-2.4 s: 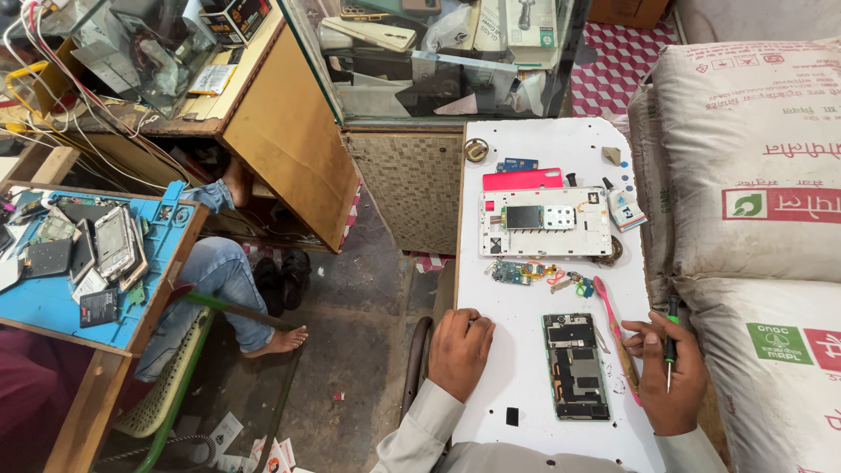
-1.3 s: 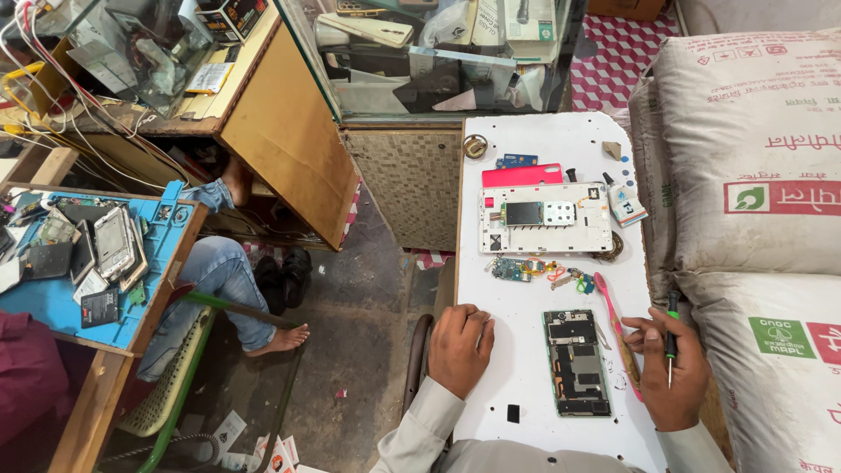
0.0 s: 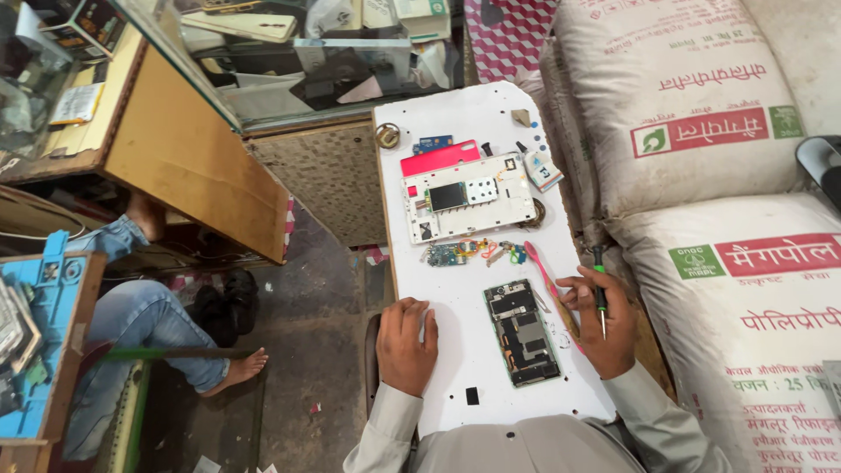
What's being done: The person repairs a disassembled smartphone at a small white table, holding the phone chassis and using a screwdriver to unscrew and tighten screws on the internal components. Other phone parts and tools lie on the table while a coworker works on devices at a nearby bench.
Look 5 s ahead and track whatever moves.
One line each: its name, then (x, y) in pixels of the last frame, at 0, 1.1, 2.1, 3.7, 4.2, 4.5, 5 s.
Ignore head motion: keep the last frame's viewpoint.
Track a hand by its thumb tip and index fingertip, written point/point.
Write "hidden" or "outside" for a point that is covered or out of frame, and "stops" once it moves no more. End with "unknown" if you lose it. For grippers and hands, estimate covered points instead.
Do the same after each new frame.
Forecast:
green and black screwdriver: (601, 292) (606, 313) (548, 354) (680, 295) (673, 295) stops
left hand: (430, 313)/(424, 304) (479, 349)/(470, 325) (514, 354)/(490, 300) outside unknown
right hand: (581, 289)/(579, 272) (597, 316)/(592, 283) (530, 358)/(524, 338) (666, 282)/(660, 279) (657, 281)/(653, 277) stops

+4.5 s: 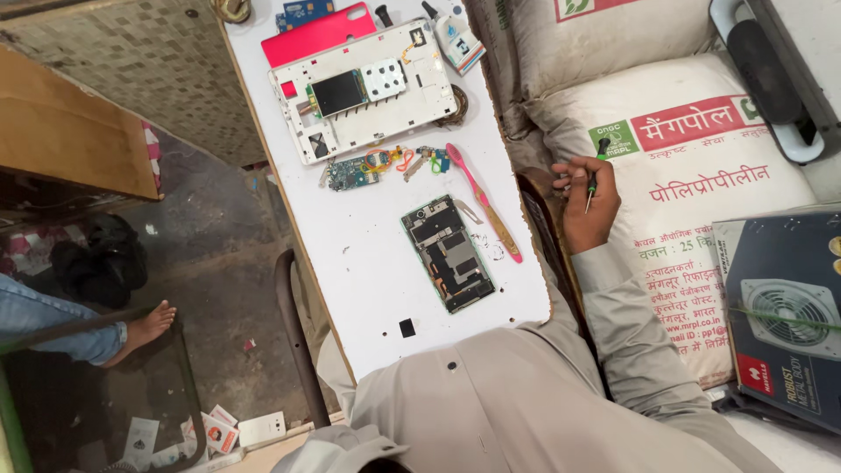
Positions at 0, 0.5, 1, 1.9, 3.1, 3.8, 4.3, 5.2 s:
green and black screwdriver: (594, 177) (594, 176) (596, 177) (502, 276) (505, 282) (517, 268) (511, 273) (487, 289)
right hand: (579, 166)/(572, 161) (577, 167)/(573, 163) (578, 167)/(575, 162) (494, 303)/(486, 294) (479, 314)/(477, 290) (529, 293)/(488, 255) (477, 308)/(485, 285) (482, 306)/(466, 300)

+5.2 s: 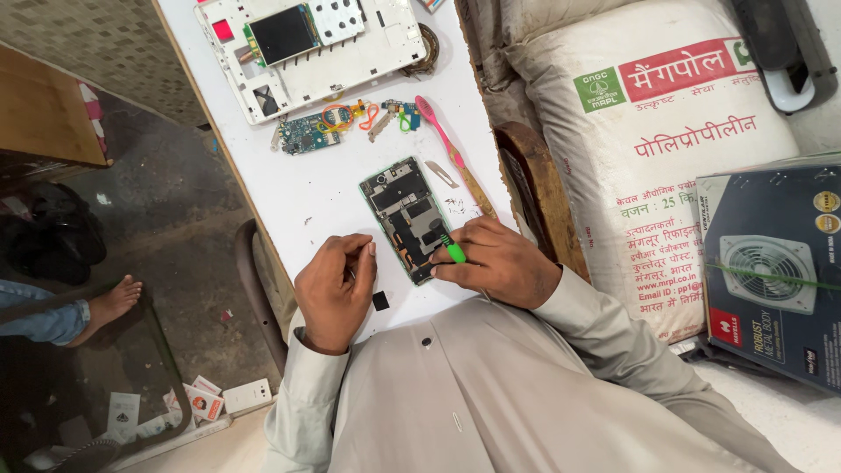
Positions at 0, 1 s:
left hand: (370, 245)/(364, 242) (391, 261)/(375, 223)
right hand: (455, 277)/(438, 271) (442, 289)/(438, 282)

